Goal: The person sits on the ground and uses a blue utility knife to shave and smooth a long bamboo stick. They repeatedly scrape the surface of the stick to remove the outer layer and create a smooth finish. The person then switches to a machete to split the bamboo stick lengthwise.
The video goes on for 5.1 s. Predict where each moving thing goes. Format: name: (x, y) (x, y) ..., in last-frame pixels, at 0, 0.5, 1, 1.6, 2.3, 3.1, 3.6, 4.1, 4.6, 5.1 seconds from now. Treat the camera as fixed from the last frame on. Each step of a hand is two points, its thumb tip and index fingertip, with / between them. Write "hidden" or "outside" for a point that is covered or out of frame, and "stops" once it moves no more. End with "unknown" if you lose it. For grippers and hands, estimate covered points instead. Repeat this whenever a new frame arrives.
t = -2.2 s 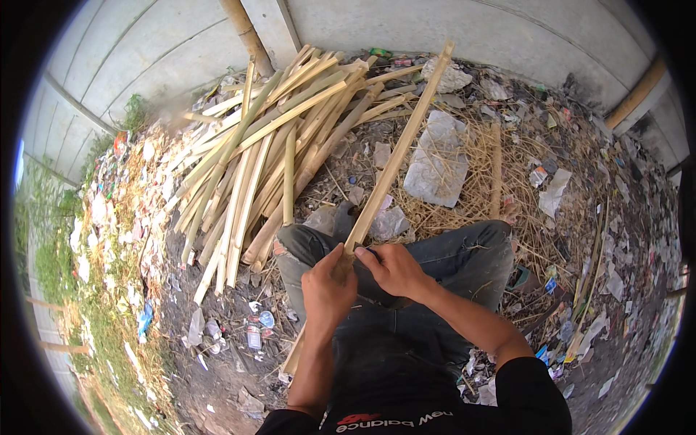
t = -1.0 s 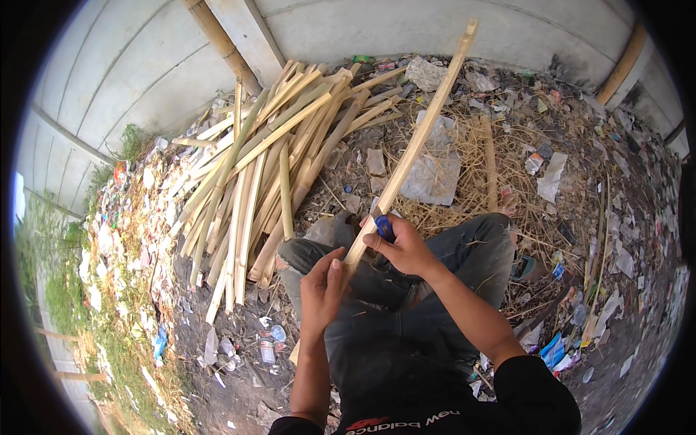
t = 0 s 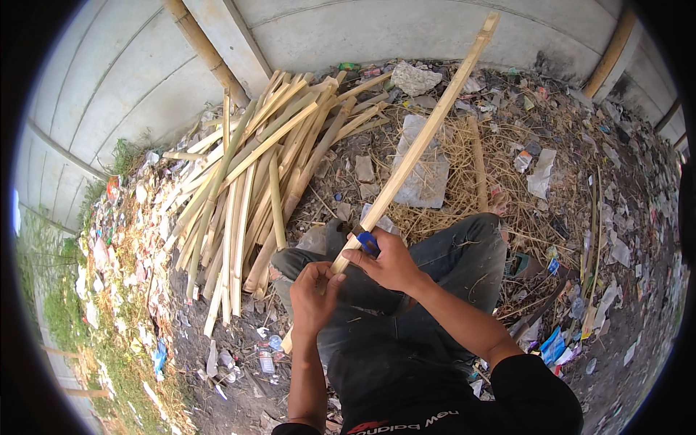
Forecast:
long split bamboo stick: (383, 201) (382, 202) (371, 203) (385, 189) (389, 213) (350, 207) (350, 211) (350, 201) (358, 221) (383, 292)
blue utility knife: (368, 243) (371, 239) (372, 229) (374, 220) (471, 116) (349, 263) (378, 189) (382, 203) (388, 206) (467, 200)
left hand: (341, 275)/(329, 275) (335, 273)/(332, 277) (335, 259)/(346, 272) (349, 255)/(343, 241) (329, 310)/(329, 301) (332, 272)/(326, 254) (335, 279)/(329, 265) (326, 284)/(320, 269) (333, 300)/(328, 283) (335, 365)/(332, 348)
right hand: (346, 255)/(356, 240) (346, 251)/(358, 239) (350, 234)/(357, 232) (351, 223)/(359, 216) (452, 95)/(456, 128) (342, 272)/(365, 257) (367, 194)/(389, 199) (371, 207)/(391, 207) (371, 219)/(391, 217) (493, 134)/(490, 143)

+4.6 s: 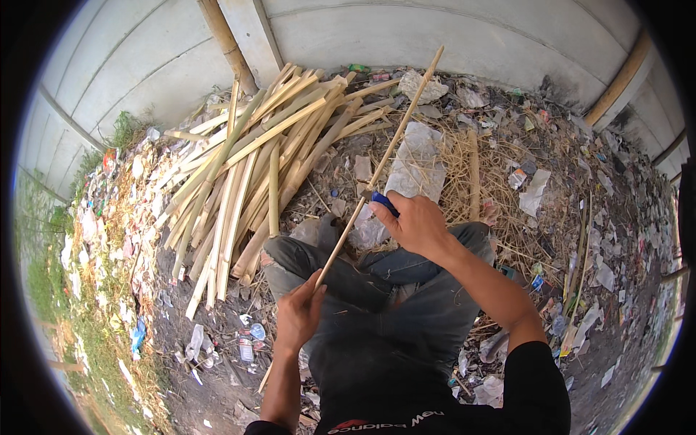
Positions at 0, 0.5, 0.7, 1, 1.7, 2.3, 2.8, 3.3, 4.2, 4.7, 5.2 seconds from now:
long split bamboo stick: (355, 215) (371, 286) (382, 297) (386, 300) (357, 302) (336, 273) (345, 217) (396, 223) (310, 94) (362, 78) (383, 66)
blue utility knife: (385, 203) (461, 203) (499, 204) (497, 193) (514, 172) (398, 94) (390, 118) (443, 154) hidden hidden hidden
machete: (523, 318) (523, 318) (523, 318) (523, 318) (523, 318) (523, 318) (523, 318) (523, 318) (523, 318) (562, 290) (609, 245)
left hand: (322, 290)/(319, 272) (318, 355)/(316, 338) (329, 367)/(327, 352) (328, 367)/(325, 347) (360, 330)/(341, 295) (348, 280)/(329, 242) (353, 206)/(349, 176) (426, 335)/(432, 286) (333, 80)/(336, 87) (392, 135)/(387, 133) (406, 130)/(403, 126)
right hand: (368, 213)/(387, 214) (491, 146)/(487, 154) (493, 183)/(477, 183) (484, 175)/(466, 178) (477, 158)/(479, 164) (352, 154)/(400, 79) (363, 138)/(374, 111) (423, 138)/(423, 161) (478, 279)/(476, 280) (496, 334)/(506, 340) (602, 284)/(595, 297)

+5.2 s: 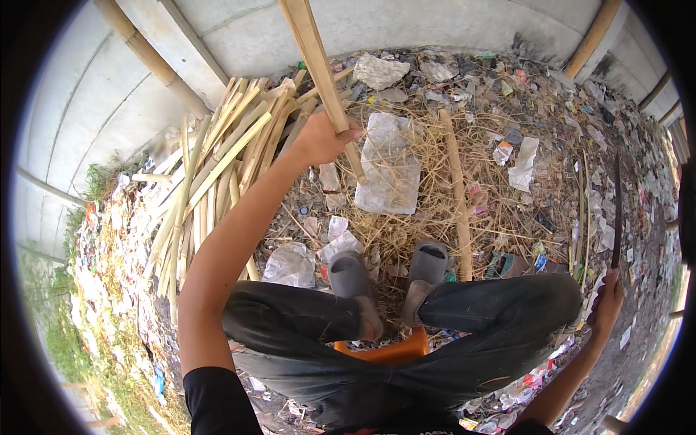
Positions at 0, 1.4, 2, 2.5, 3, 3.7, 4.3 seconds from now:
long split bamboo stick: (318, 65) (305, 69) (357, 56) (340, 62) (299, 65) (322, 65) (294, 63)
machete: (617, 228) (414, 170) (386, 206) (419, 150) (433, 152) (392, 211) (397, 203)
left hand: (359, 135)/(356, 130) (347, 134)/(345, 130) (365, 120)/(359, 119) (362, 130)/(362, 127) (351, 132)/(351, 130) (358, 130)/(357, 125) (348, 126)/(347, 123)
right hand: (610, 270)/(603, 283) (387, 239)/(384, 245) (394, 229)/(389, 251) (402, 229)/(400, 242) (409, 224)/(403, 235) (406, 227)/(399, 245) (400, 228)/(396, 248)

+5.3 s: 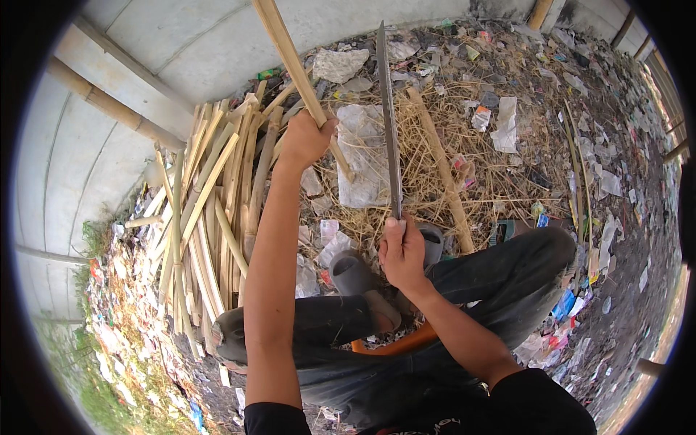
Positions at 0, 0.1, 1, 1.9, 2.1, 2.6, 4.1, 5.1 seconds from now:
long split bamboo stick: (294, 65) (282, 66) (212, 64) (185, 77) (173, 108) (191, 79) (186, 83) (181, 68)
machete: (391, 147) (361, 192) (369, 205) (368, 218) (373, 218) (377, 175) (363, 209) (376, 215)
left hand: (334, 123)/(330, 124) (323, 123)/(324, 122) (312, 132)/(315, 131) (301, 134)/(303, 136) (292, 141)/(293, 142) (310, 144)/(306, 142) (308, 148)/(305, 146) (306, 134)/(299, 131)
right hand: (383, 221)/(383, 232) (370, 237)/(376, 237) (380, 217)/(375, 243) (371, 243)/(375, 255) (381, 230)/(379, 251) (383, 229)/(381, 244) (370, 241)/(372, 257) (381, 243)/(376, 259)

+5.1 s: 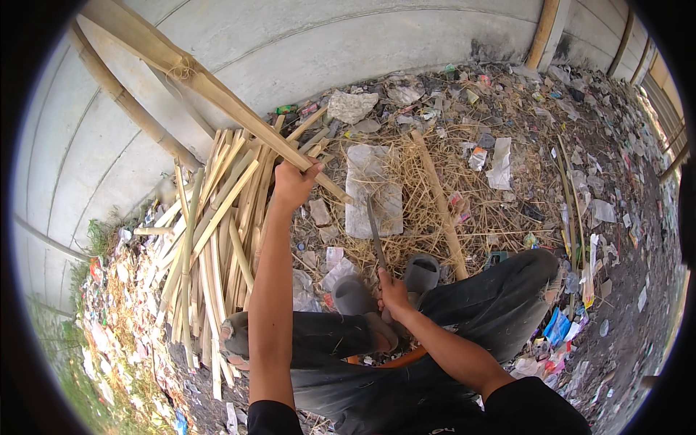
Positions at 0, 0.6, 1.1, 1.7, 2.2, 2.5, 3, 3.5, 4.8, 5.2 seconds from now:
long split bamboo stick: (217, 94) (237, 89) (185, 106) (281, 85) (231, 106) (225, 113) (268, 100) (243, 107) (213, 123) (229, 107)
machete: (377, 245) (365, 237) (378, 239) (377, 208) (381, 198) (390, 186) (379, 177) (379, 179) (377, 209) (365, 225)
left hand: (320, 166)/(314, 164) (322, 163)/(317, 160) (285, 147)/(282, 150) (337, 163)/(334, 159) (323, 176)/(324, 173) (313, 169)/(314, 168) (323, 161)/(321, 157) (315, 162)/(314, 168) (296, 148)/(297, 142) (244, 118)/(278, 137)
right hand: (381, 270)/(375, 285) (369, 259)/(373, 271) (384, 263)/(387, 274) (388, 245)/(388, 259) (393, 237)/(389, 259) (396, 237)/(391, 259) (381, 244)/(382, 257) (377, 244)/(376, 254) (383, 248)/(384, 266) (375, 260)/(375, 276)

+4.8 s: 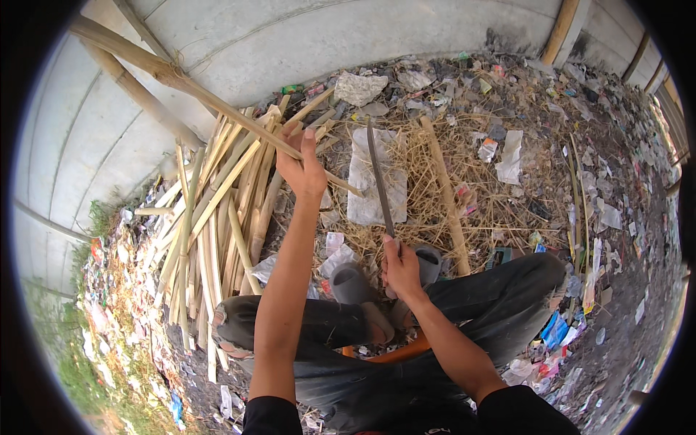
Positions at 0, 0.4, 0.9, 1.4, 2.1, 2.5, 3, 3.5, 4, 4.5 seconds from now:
long split bamboo stick: (212, 101) (229, 85) (285, 74) (278, 70) (250, 85) (266, 73) (240, 76) (215, 90) (235, 79) (268, 72)
machete: (382, 196) (369, 212) (409, 164) (373, 215) (379, 174) (363, 211) (364, 221) (376, 229) (367, 216) (378, 174)
left hand: (299, 129)/(300, 122) (244, 96)/(280, 116) (290, 59)/(309, 87) (284, 58)/(306, 88) (257, 70)/(282, 97) (275, 59)/(299, 88) (256, 68)/(284, 95) (229, 98)/(261, 120) (242, 92)/(274, 116) (272, 80)/(298, 110)
right hand: (386, 237)/(386, 256) (377, 248)/(376, 265) (395, 231)/(393, 251) (385, 245)/(383, 261) (383, 238)/(380, 252) (370, 251)/(369, 265) (367, 255)/(368, 268) (379, 258)/(380, 272) (372, 247)/(371, 263) (381, 232)/(375, 248)

